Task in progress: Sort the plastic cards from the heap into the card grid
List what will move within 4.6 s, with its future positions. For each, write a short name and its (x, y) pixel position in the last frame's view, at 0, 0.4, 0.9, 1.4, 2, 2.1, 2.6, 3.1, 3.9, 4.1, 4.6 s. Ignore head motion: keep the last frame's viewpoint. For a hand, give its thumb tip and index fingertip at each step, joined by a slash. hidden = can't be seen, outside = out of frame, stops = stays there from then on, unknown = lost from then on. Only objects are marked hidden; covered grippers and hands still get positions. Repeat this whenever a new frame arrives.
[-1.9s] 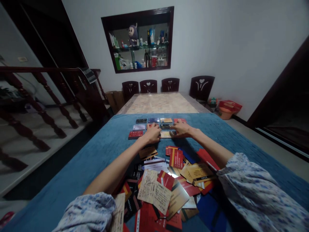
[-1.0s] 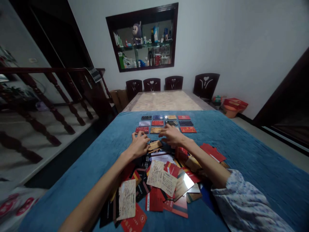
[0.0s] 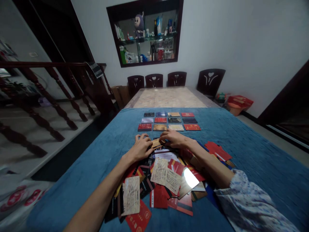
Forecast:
tan VIP card: (156, 143) (156, 141) (154, 139) (153, 138) (154, 138) (154, 138) (153, 139) (154, 138) (161, 135) (166, 131) (173, 124)
left hand: (153, 149)/(152, 149) (150, 145)/(152, 147) (147, 139)/(150, 140) (144, 140)/(150, 137) (146, 143)/(150, 136) (146, 144)/(150, 135) (147, 144)/(149, 134) (146, 143)/(150, 134) (155, 140)/(157, 135) (159, 135)/(162, 131) (166, 128)/(168, 124)
right hand: (165, 145)/(160, 144) (163, 141)/(160, 142) (159, 135)/(159, 138) (159, 137)/(156, 135) (162, 141)/(155, 133) (161, 140)/(155, 133) (161, 140)/(155, 131) (160, 140)/(156, 133) (170, 139)/(166, 133) (175, 135)/(172, 131) (180, 128)/(178, 125)

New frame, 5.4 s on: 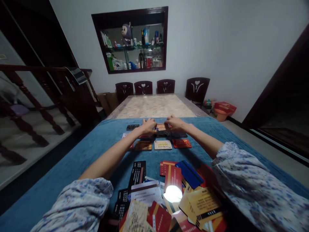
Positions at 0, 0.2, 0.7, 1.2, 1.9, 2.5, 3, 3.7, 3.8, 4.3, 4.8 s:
cream card with printed text: (135, 218) (135, 218) (135, 218) (135, 218) (135, 218) (135, 218) (135, 218) (135, 218) (135, 218) (137, 226) (137, 193)
cream card with printed text: outside outside outside outside outside outside outside outside outside outside (148, 215)
left hand: (156, 131)/(156, 130) (156, 130)/(156, 128) (156, 129)/(156, 128) (156, 129)/(156, 129) (156, 129)/(158, 128) (154, 129)/(157, 127) (151, 139)/(155, 137) (140, 163)/(145, 158) (137, 167)/(142, 162) (127, 179)/(133, 173) (131, 188)/(133, 186)
right hand: (169, 130)/(167, 128) (167, 128)/(166, 126) (166, 128)/(165, 127) (166, 128)/(165, 127) (168, 128)/(167, 128) (168, 128)/(166, 124) (168, 134)/(167, 135) (160, 164)/(160, 164) (156, 176)/(154, 174) outside/(128, 225) (139, 210)/(135, 186)

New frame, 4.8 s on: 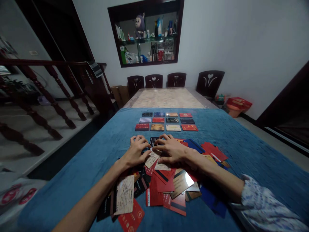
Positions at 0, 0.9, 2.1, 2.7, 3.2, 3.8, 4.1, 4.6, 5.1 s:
cream card with printed text: (152, 159) (154, 148) (153, 143) (149, 137) (146, 136) (146, 140) stops
cream card with printed text: (163, 166) (162, 157) stops
left hand: (150, 151)/(151, 150) (150, 152)/(152, 151) (145, 144)/(150, 144) (143, 142)/(147, 141) (140, 139)/(142, 137) (137, 143)/(140, 139) (137, 144)/(139, 140) stops
right hand: (156, 163)/(152, 151) (158, 152)/(156, 148) (160, 143)/(158, 143) (153, 133)/(150, 133) (142, 138)/(142, 136) (151, 139)/(147, 135) stops

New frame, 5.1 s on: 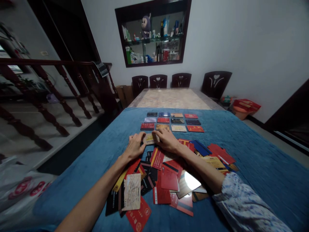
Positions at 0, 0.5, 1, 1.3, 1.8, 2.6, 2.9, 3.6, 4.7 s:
cream card with printed text: (151, 139) (151, 138) (155, 137) (160, 136) (171, 130) (178, 126) (178, 127) (178, 127) hidden
left hand: (144, 144)/(146, 137) (145, 144)/(147, 134) (148, 144)/(150, 135) (153, 142)/(156, 134) (165, 136)/(168, 130) (173, 132)/(173, 129) (173, 132)/(172, 129) (173, 133)/(172, 130) (158, 139)/(160, 136)
right hand: (157, 141)/(153, 133) (159, 141)/(154, 133) (161, 139)/(158, 133) (168, 141)/(164, 133) (179, 136)/(176, 131) (186, 131)/(184, 128) (185, 131)/(183, 128) (185, 131)/(182, 129) (175, 135)/(171, 132)

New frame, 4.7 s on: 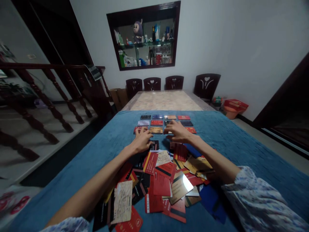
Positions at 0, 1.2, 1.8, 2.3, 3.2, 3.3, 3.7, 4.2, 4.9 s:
red card with gold stripe: (151, 163) (150, 155) (148, 156) (147, 153) (145, 152) (145, 152) (145, 151) (145, 147) (145, 143)
left hand: (151, 142)/(154, 140) (146, 154)/(151, 149) (145, 152)/(149, 148) (141, 154)/(142, 153) (140, 155)/(145, 153) (141, 155)/(144, 153) (140, 154)/(144, 153) (139, 148)/(142, 150) (137, 144)/(141, 144)
right hand: (167, 138)/(164, 135) (153, 151)/(153, 147) (146, 163)/(149, 151) (155, 155)/(153, 153) (150, 157)/(151, 152) (150, 157)/(151, 152) (151, 154)/(151, 153) (151, 146)/(151, 149) (152, 142)/(150, 140)

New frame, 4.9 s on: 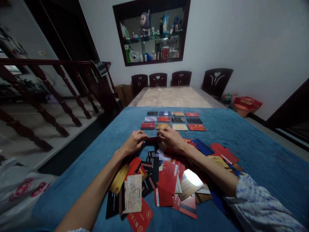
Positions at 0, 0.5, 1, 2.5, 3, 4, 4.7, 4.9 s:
red card with gold stripe: (153, 139) (152, 138) (153, 138) (152, 137) (148, 129) (148, 125) stops
left hand: (144, 139)/(149, 140) (143, 140)/(148, 138) (145, 141)/(149, 135) (146, 144)/(148, 134) (142, 136)/(144, 127) (142, 130)/(145, 126) stops
right hand: (160, 137)/(158, 136) (161, 139)/(157, 135) (160, 141)/(156, 133) (159, 143)/(159, 137) (155, 134)/(155, 130) (153, 129)/(154, 125) stops

